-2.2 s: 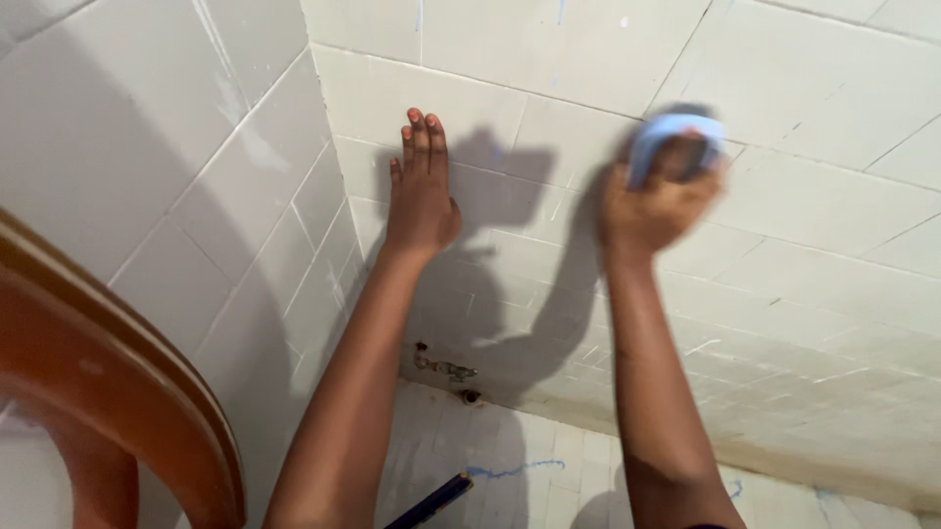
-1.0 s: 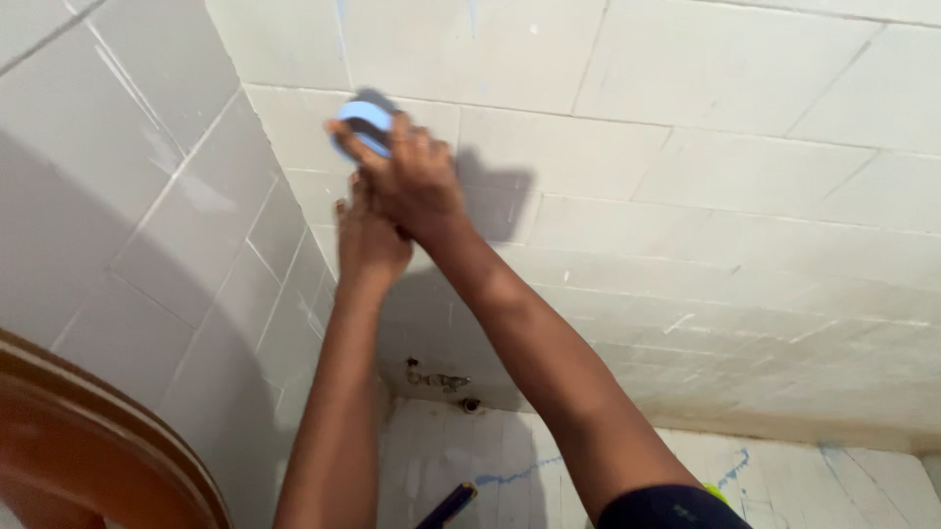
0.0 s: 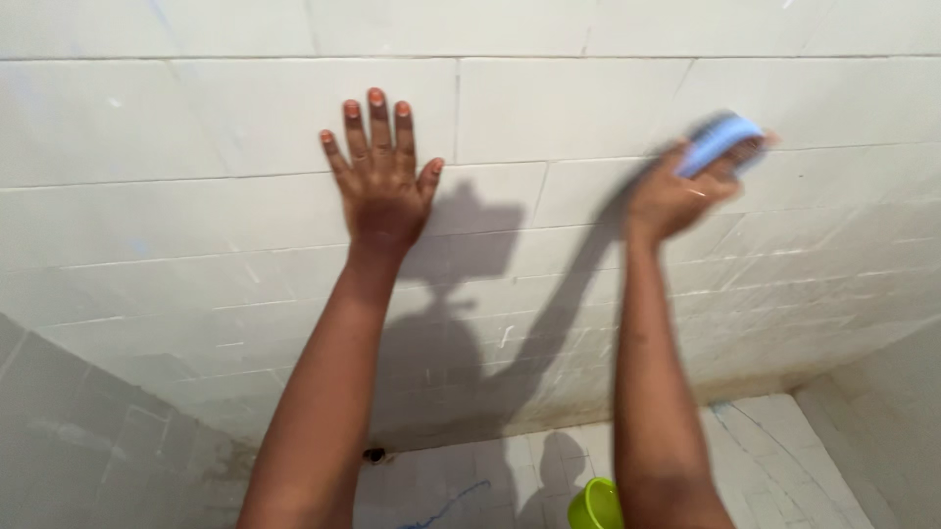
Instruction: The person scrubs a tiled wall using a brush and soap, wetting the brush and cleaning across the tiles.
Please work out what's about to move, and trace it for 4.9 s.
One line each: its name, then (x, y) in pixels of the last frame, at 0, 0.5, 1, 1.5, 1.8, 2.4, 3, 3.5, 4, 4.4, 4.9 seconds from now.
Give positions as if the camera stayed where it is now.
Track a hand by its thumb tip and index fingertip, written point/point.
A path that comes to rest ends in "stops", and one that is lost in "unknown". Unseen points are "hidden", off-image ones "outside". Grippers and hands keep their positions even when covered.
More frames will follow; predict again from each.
light blue scrub brush with gray bristles: (718, 147) (821, 49) (629, 222) (522, 238) (692, 209) (741, 139) (674, 85) (818, 175) (798, 231) (764, 184) (639, 233)
left hand: (436, 164)/(399, 113) (434, 164)/(404, 116) (427, 157)/(389, 114) (430, 148)/(400, 106) (536, 174)/(507, 115) (536, 165)/(533, 119) (536, 166)/(536, 120) (534, 163)/(533, 118) (535, 162)/(535, 117) (539, 164)/(538, 119) (531, 165)/(538, 116)
right hand: (687, 140)/(763, 145) (772, 76)/(859, 37) (602, 232)/(640, 212) (540, 232)/(569, 216) (661, 217)/(711, 195) (699, 162)/(757, 123) (656, 116)/(699, 70) (788, 179)/(848, 178) (770, 223)/(835, 226) (734, 186)/(781, 181) (607, 244)/(657, 228)

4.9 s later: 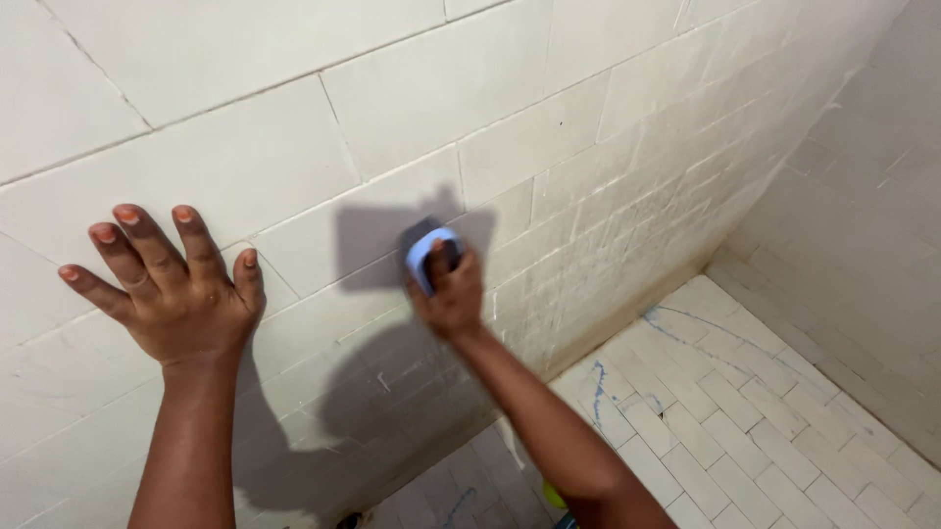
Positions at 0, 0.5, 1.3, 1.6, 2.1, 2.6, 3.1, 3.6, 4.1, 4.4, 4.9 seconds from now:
light blue scrub brush with gray bristles: (432, 256) (460, 279) (613, 168) (515, 208) (569, 274) (693, 370) (786, 409) (765, 369) (764, 171) outside outside
left hand: (235, 264)/(184, 221) (234, 268)/(182, 226) (236, 264)/(180, 231) (238, 264)/(186, 228) (261, 248)/(207, 214) (447, 223)/(441, 152) (444, 231)/(421, 132) (466, 225)/(445, 130) (480, 230)/(440, 133) (523, 192)/(444, 127) (626, 93)/outside
right hand: (411, 277)/(442, 248) (453, 282)/(500, 257) (596, 164)/(645, 163) (487, 221)/(537, 199) (588, 253)/(569, 245) (724, 349)/(677, 340) (813, 388)/(770, 378) (791, 348)/(747, 339) (786, 153)/(767, 137) outside outside

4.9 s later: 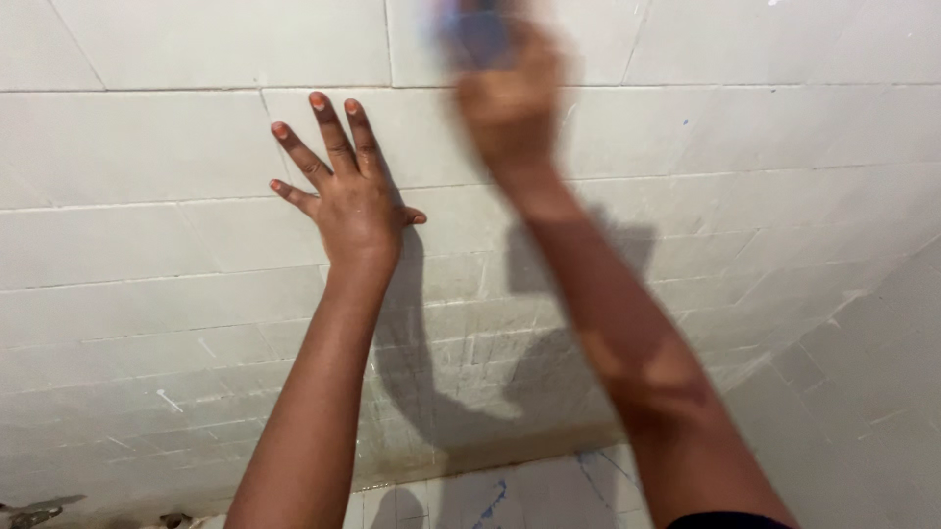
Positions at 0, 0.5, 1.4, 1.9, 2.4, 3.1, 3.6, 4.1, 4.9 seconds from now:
light blue scrub brush with gray bristles: (478, 29) (508, 143) (619, 84) (565, 53) (615, 132) (647, 170) (933, 115) (925, 44) (560, 356)
left hand: (422, 217)/(349, 105) (429, 223)/(355, 108) (431, 227)/(353, 121) (434, 229)/(355, 126) (434, 235)/(358, 130) (441, 231)/(358, 134) (594, 231)/(568, 122) (601, 231)/(578, 128) (450, 436)/(447, 429)
right hand: (484, 75)/(479, 31) (499, 172)/(538, 149) (604, 115)/(618, 67) (560, 92)/(580, 41) (579, 172)/(625, 139) (662, 167)/(710, 139) (897, 121)/outside (877, 67)/outside (576, 339)/(535, 327)

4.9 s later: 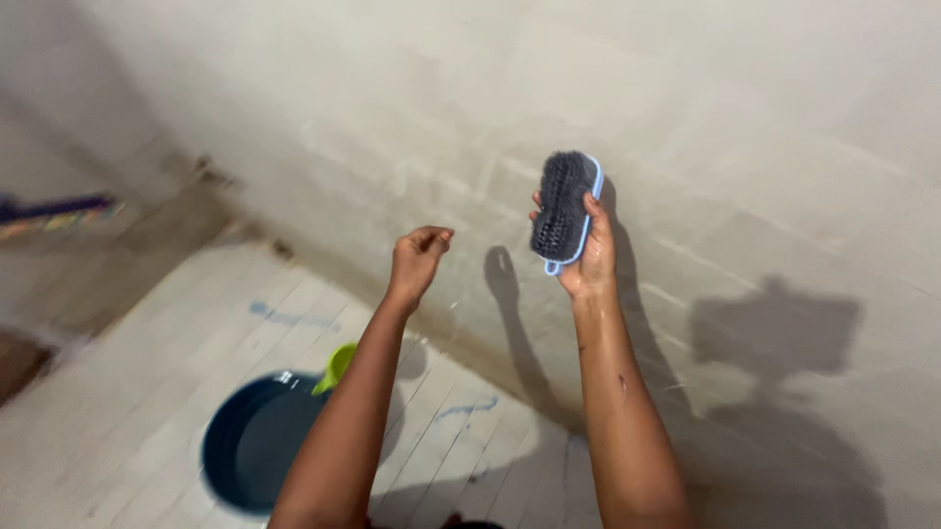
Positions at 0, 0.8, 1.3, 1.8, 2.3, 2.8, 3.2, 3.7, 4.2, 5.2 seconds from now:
light blue scrub brush with gray bristles: (566, 209) (382, 371) (403, 380) (427, 382) (848, 133) (524, 117) (593, 9) outside outside (659, 85)
left hand: (448, 234)/(452, 233) (313, 397)/(323, 399) (349, 372)/(353, 373) (399, 332)/(410, 343) (533, 147)/(530, 106) (494, 173)/(485, 148) (488, 152)/(480, 130) (551, 109)/(512, 23) (550, 153)/(520, 32) (524, 161)/(543, 56)
right hand: (587, 193)/(563, 174) (395, 355)/(373, 355) (417, 368)/(397, 365) (443, 371)/(424, 363) (887, 132)/outside (503, 125)/(480, 86) (592, 38)/outside outside outside (642, 108)/(670, 82)

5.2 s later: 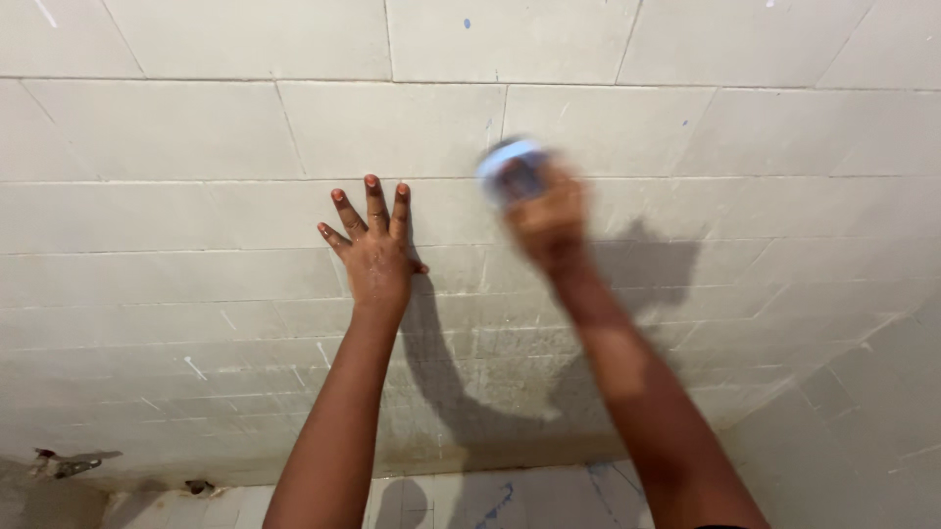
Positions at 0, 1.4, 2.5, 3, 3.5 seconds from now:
light blue scrub brush with gray bristles: (515, 172) (697, 73) (609, 262) outside outside
left hand: (426, 270)/(398, 182) (421, 278)/(396, 190) (410, 433)/(363, 394) outside outside
right hand: (511, 193)/(522, 166) (663, 107)/(717, 52) (594, 273)/(629, 241) outside outside

